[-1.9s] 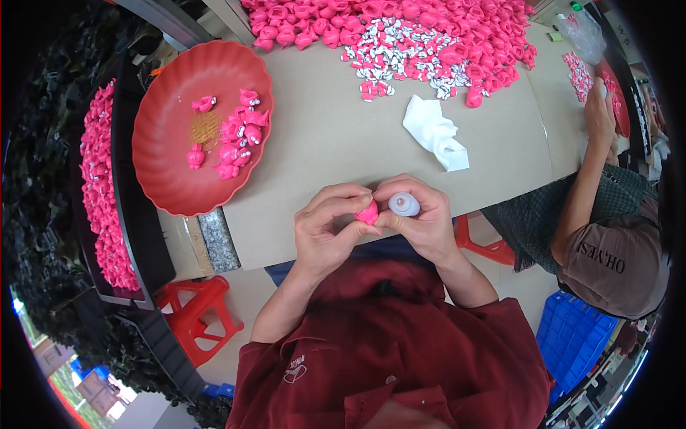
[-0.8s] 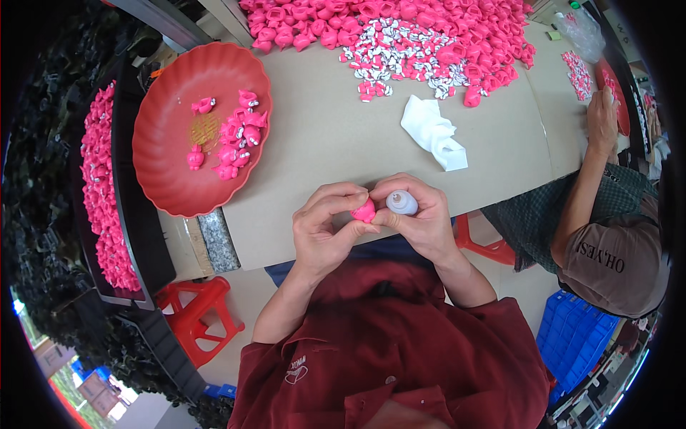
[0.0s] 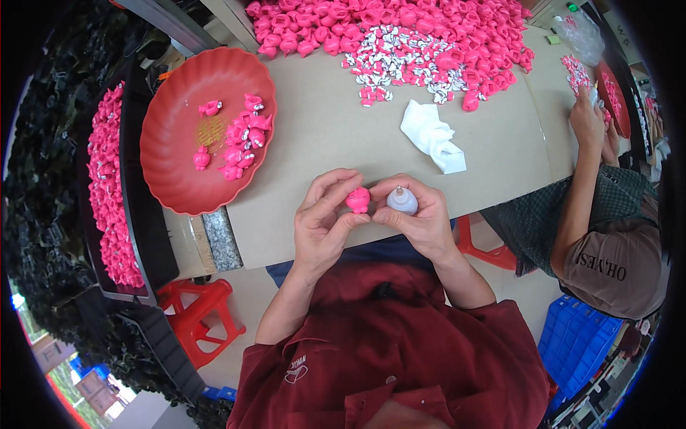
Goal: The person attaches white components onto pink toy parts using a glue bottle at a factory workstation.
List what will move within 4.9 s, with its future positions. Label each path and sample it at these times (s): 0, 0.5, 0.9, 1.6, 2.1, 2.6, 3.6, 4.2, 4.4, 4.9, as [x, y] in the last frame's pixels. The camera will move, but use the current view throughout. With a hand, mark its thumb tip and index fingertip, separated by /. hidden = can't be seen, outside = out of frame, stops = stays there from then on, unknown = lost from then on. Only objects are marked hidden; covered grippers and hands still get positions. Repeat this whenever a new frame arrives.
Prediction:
pink toy with white insert: [358, 199] [356, 196] [353, 198] [355, 199] [355, 201] [351, 195] [348, 189] [248, 155] stops
left hand: [368, 216]/[359, 178] [362, 210]/[360, 175] [353, 215]/[356, 175] [358, 219]/[357, 177] [358, 211]/[358, 185] [355, 206]/[354, 181] [354, 206]/[348, 171] [258, 166]/[240, 145] [253, 171]/[238, 154] outside
right hand: [376, 213]/[373, 192] [375, 217]/[376, 195] [380, 217]/[381, 196] [382, 216]/[383, 198] [382, 216]/[383, 198] [381, 215]/[382, 197] [380, 216]/[381, 196] [384, 216]/[388, 201] stops

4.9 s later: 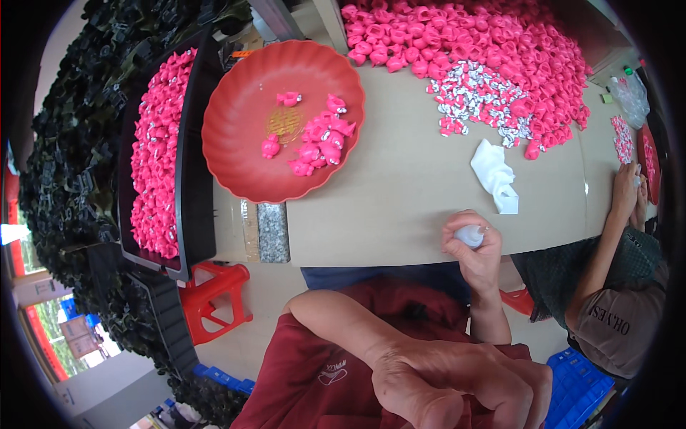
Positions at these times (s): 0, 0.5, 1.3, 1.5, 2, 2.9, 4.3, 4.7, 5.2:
translucent glue bottle: [468, 236] [488, 231] [482, 230] [484, 228] [485, 230] [491, 223] [462, 226] [478, 232] [475, 257]
left hand: [415, 424]/outside [465, 147]/[466, 134] outside outside [440, 2]/outside [432, 200]/[432, 151] [422, 241]/[422, 202] [417, 232]/[416, 200] [410, 233]/[410, 210]
right hand: [442, 243]/[449, 228] [460, 236]/[464, 219] [453, 237]/[459, 221] [454, 236]/[459, 222] [454, 236]/[460, 221] [461, 224]/[467, 210] [434, 229]/[439, 210] [457, 239]/[468, 216] [453, 264]/[468, 234]

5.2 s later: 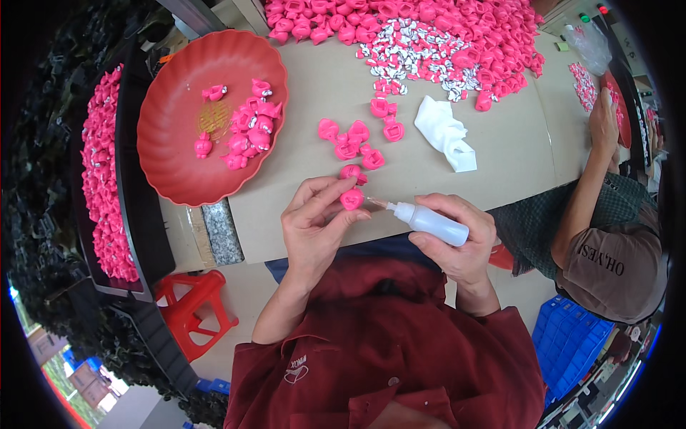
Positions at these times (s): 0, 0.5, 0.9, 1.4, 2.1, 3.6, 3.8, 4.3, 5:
translucent glue bottle: [432, 223] [417, 223] [411, 222] [413, 220] [413, 219] [399, 168] stops
pink toy part: [352, 198] [352, 198] [352, 198] [352, 196] [349, 195] [357, 202] [365, 207] [376, 206] [361, 200]
small white component: hidden hidden hidden hidden hidden hidden hidden [455, 102] [428, 185]
left hand: [360, 208]/[354, 184] [354, 202]/[348, 180] [354, 202]/[348, 180] [354, 201]/[347, 178] [353, 199]/[343, 182] [360, 211]/[358, 185] [367, 217]/[366, 189] [377, 214]/[373, 190] [363, 208]/[356, 186]
right hand: [410, 234]/[421, 199] [401, 234]/[410, 201] [397, 232]/[406, 199] [398, 231]/[408, 199] [399, 229]/[409, 200] [465, 133]/[466, 120] [463, 108]/[461, 98] [459, 114]/[458, 107] [434, 188]/[425, 175]

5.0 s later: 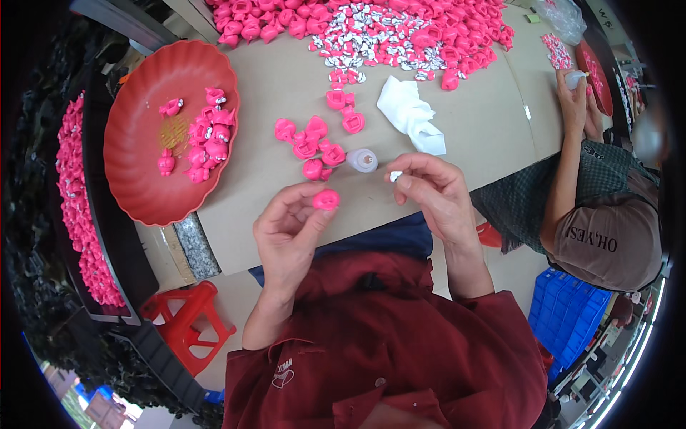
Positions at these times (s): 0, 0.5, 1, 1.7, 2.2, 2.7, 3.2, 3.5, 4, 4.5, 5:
pink toy part: [326, 201] [347, 208] [358, 215] [356, 214] [365, 214] [364, 218] [360, 217] [358, 215] [356, 214] [354, 212] [347, 211]
small white component: [396, 176] [395, 190] [369, 217] [365, 214] hidden hidden hidden hidden hidden hidden hidden
left hand: [329, 208]/[319, 186] [346, 214]/[339, 193] [358, 221]/[353, 201] [357, 223]/[356, 203] [354, 218]/[355, 213] [354, 217]/[354, 219] [348, 216]/[349, 219] [349, 215]/[347, 216] [348, 213]/[344, 215] [346, 210]/[344, 213] [341, 212]/[334, 207]
right hand: [402, 178]/[391, 166] [395, 195]/[389, 175] [378, 219]/[376, 207] [379, 217]/[373, 207] [364, 235]/[362, 195] [360, 237]/[362, 207] [356, 235]/[358, 205] [354, 234]/[357, 204] [352, 230]/[358, 203] [350, 229]/[355, 198] [342, 226]/[350, 200]

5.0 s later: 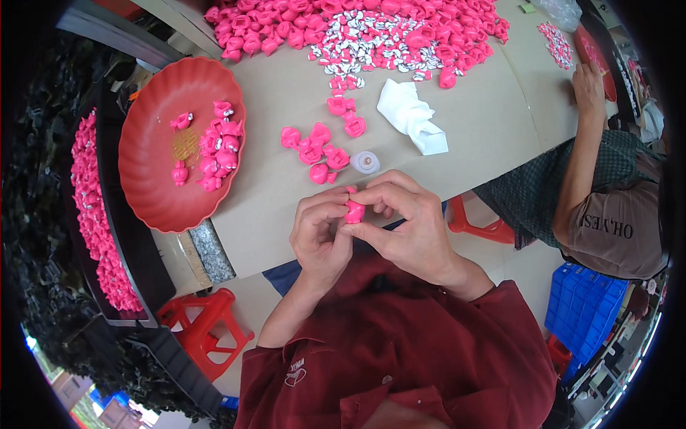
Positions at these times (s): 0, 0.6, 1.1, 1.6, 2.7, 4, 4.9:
translucent glue bottle: [364, 163] [364, 163] [364, 163] [364, 163] [399, 188] hidden [416, 162]
pink toy part: [355, 211] [359, 210] [352, 208] [348, 210] [328, 199] [322, 190] [335, 196]
left hand: [350, 213]/[342, 208] [353, 212]/[349, 208] [346, 212]/[343, 193] [351, 227]/[344, 187] [334, 214]/[330, 182] [326, 204]/[321, 171] [344, 209]/[335, 181]
right hand: [350, 226]/[357, 200] [356, 228]/[359, 200] [363, 218]/[363, 192] [368, 216]/[369, 194] [389, 201]/[393, 170] unknown

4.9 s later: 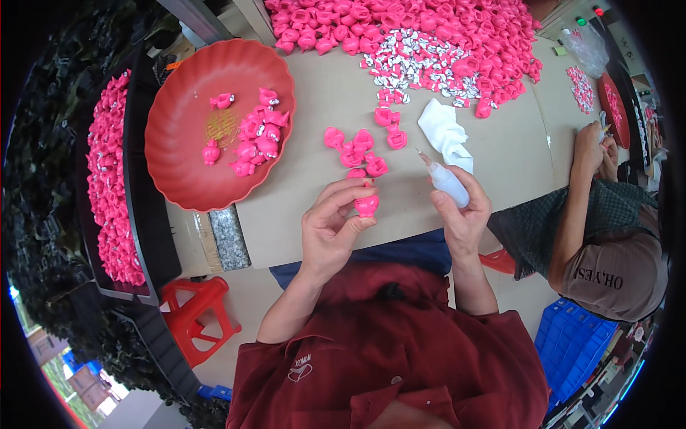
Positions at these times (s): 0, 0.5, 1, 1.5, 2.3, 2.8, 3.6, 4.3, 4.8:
pink toy part: [367, 204] [365, 205] [355, 203] [371, 209] [339, 199] [341, 198] [356, 199] [256, 160] [254, 168]
left hand: [372, 218]/[371, 190] [372, 219]/[369, 192] [364, 220]/[356, 188] [377, 219]/[374, 198] [339, 217]/[337, 182] [345, 217]/[340, 183] [366, 215]/[360, 180] [270, 169]/[251, 142] [375, 183]/[374, 162]
right hand: [430, 193]/[440, 170] [428, 194]/[439, 171] [428, 195]/[438, 171] [427, 196]/[437, 171] [427, 196]/[438, 171] [426, 197]/[437, 172] [425, 195]/[436, 170] [425, 200]/[437, 174] [423, 205]/[435, 179]

